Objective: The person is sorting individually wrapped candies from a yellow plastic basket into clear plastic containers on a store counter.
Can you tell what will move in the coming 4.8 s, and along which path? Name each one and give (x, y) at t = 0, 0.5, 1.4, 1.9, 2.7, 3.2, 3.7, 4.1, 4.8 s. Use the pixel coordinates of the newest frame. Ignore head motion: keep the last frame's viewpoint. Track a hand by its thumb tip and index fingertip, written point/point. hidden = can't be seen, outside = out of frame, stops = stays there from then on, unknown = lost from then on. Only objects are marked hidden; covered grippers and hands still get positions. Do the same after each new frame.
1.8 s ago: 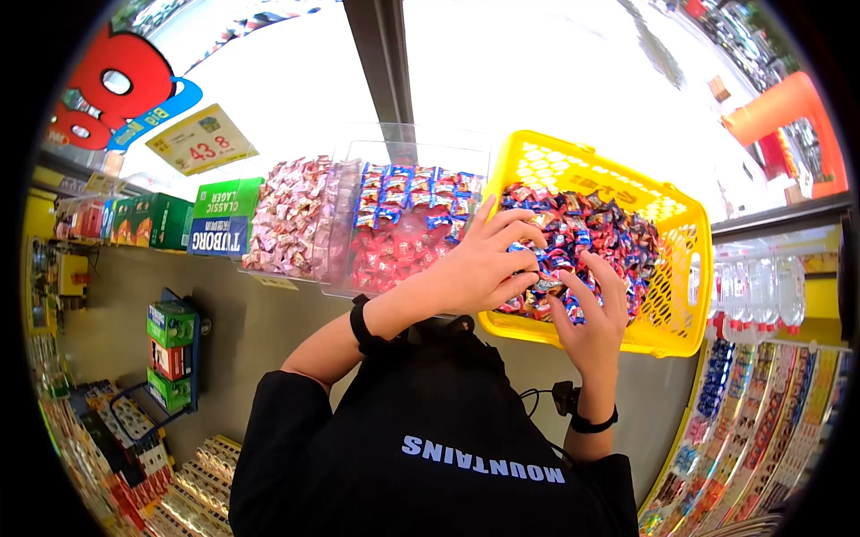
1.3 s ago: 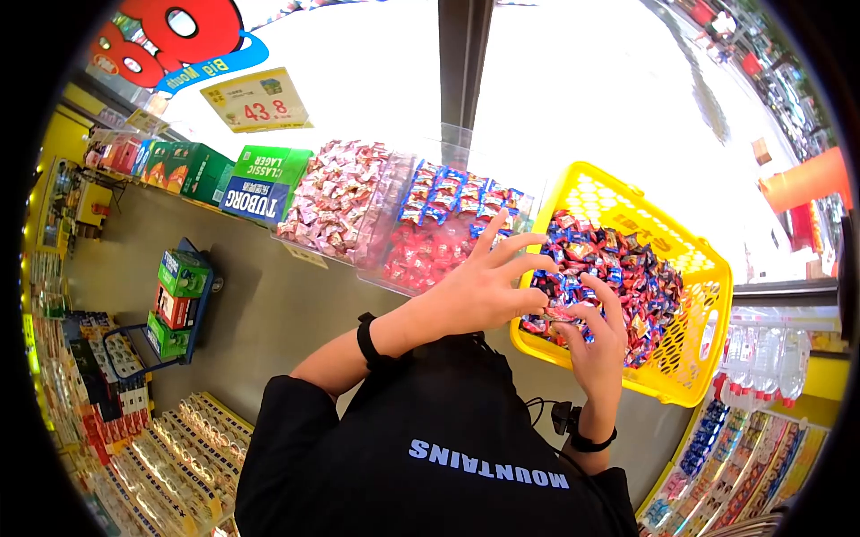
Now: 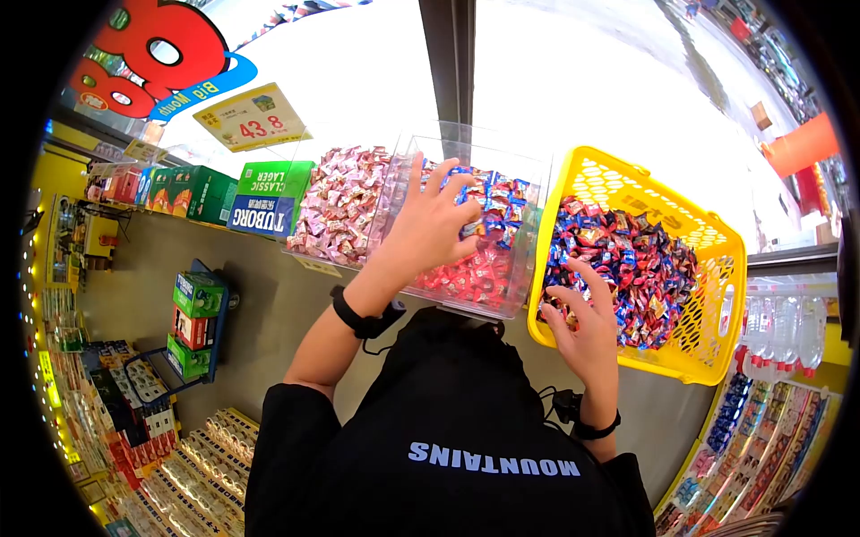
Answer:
blue and red wrapped candy: hidden hidden hidden hidden hidden hidden hidden (671, 362) (494, 316)
left hand: (475, 237)/(470, 220) (466, 222)/(467, 208) (572, 274)/(587, 231) (581, 283)/(605, 241) (649, 325)/(663, 297) (617, 317)/(609, 286) (667, 319)/(663, 305) (670, 364)/(671, 351) (482, 322)/(478, 302)
right hand: (548, 307)/(555, 292) (549, 310)/(558, 290) (554, 302)/(565, 284) (594, 309)/(627, 285) (690, 351)/(707, 333) (687, 348)/(701, 329) (687, 350)/(701, 331) (673, 365)/(685, 351) (505, 321)/(512, 309)

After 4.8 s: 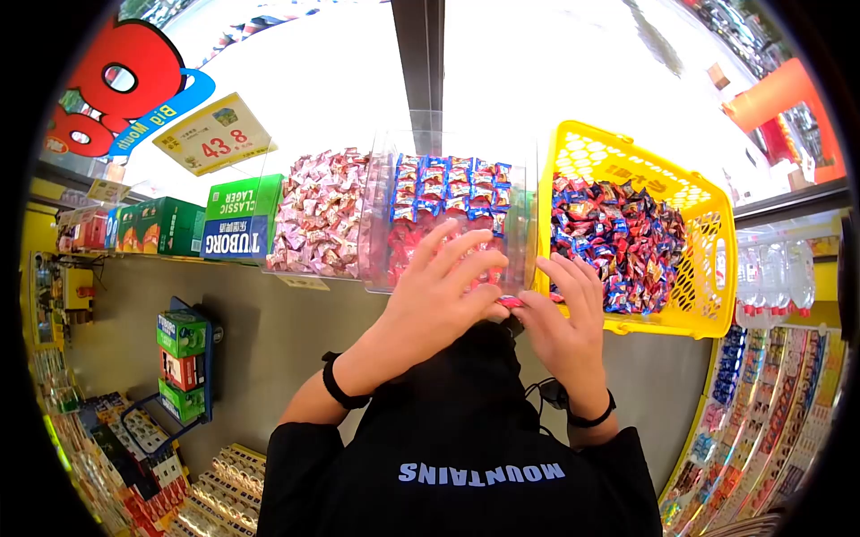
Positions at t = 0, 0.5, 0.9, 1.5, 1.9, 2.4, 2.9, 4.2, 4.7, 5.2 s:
blue and red wrapped candy: (509, 302) (416, 258) (426, 220) (423, 214) (422, 214) (429, 211) (429, 211) hidden hidden hidden
left hand: (497, 311)/(491, 290) (406, 258)/(400, 249) (376, 218)/(399, 186) (378, 222)/(400, 188) (377, 222)/(400, 189) (375, 221)/(399, 190) (450, 269)/(460, 222) (636, 292)/(649, 282) (606, 291)/(614, 283) (606, 285)/(610, 279)
right hand: (521, 306)/(527, 291) (425, 265)/(426, 248) (437, 226)/(433, 213) (436, 216)/(436, 204) (439, 220)/(435, 206) (447, 272)/(438, 240) (505, 306)/(504, 274) (690, 290)/(701, 277) (686, 294)/(695, 282) (684, 298)/(693, 286)

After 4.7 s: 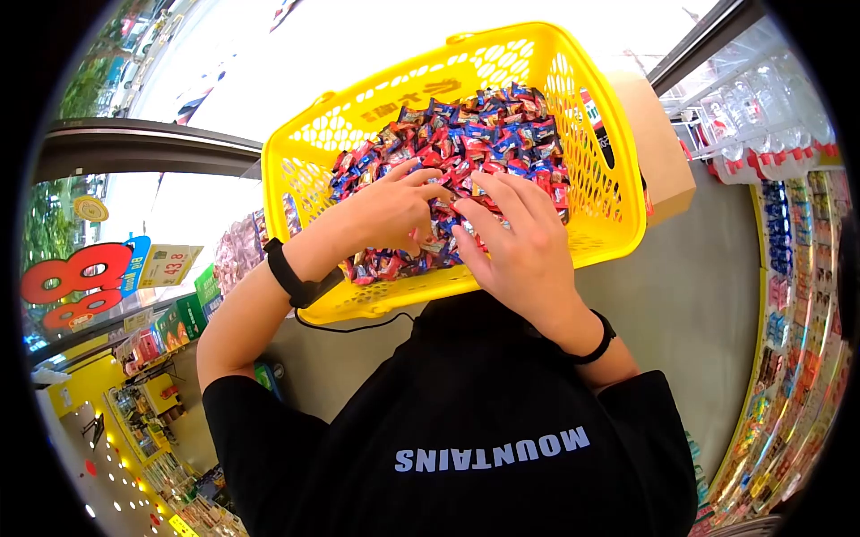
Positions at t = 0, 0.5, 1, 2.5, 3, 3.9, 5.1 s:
blue and red wrapped candy: hidden hidden (411, 232) (282, 304) (283, 304) (266, 262) hidden
left hand: (409, 253)/(421, 238) (402, 248)/(403, 240) (391, 240)/(394, 230) (292, 311)/(280, 293) (298, 310)/(286, 292) (270, 274)/(258, 263) (315, 262)/(313, 230)
right hand: (463, 229)/(469, 205) (458, 239)/(464, 216) (460, 234)/(465, 211) (292, 312)/(274, 300) (291, 313)/(274, 306) (292, 305)/(274, 296) (295, 303)/(279, 291)

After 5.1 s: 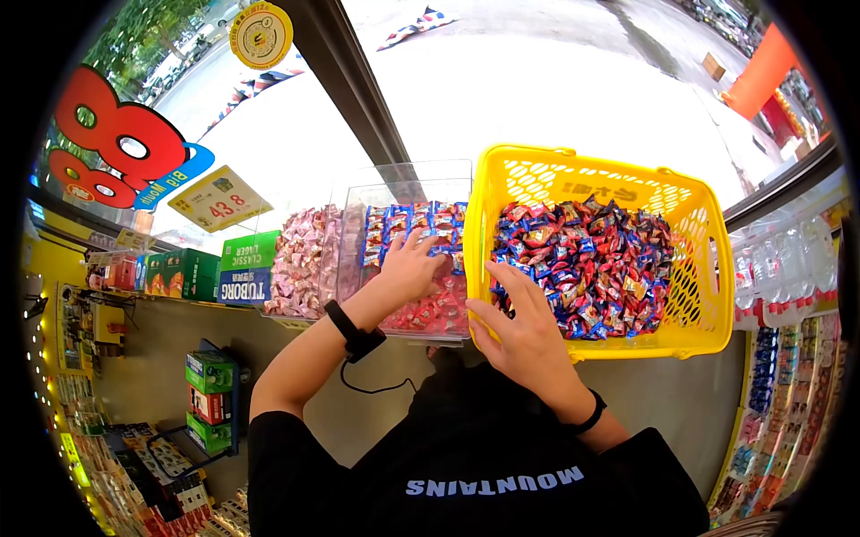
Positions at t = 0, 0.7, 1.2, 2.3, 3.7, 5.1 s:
blue and red wrapped candy: hidden hidden hidden (523, 267) (445, 265) hidden
left hand: (431, 290)/(441, 258) (441, 277)/(444, 236) (517, 292)/(522, 246) (508, 286)/(518, 242) (438, 266)/(431, 268) (446, 313)/(442, 270)
right hand: (476, 324)/(474, 304) (476, 329)/(472, 305) (526, 373)/(513, 349) (527, 291)/(522, 268) (514, 318)/(509, 287) (514, 317)/(513, 286)

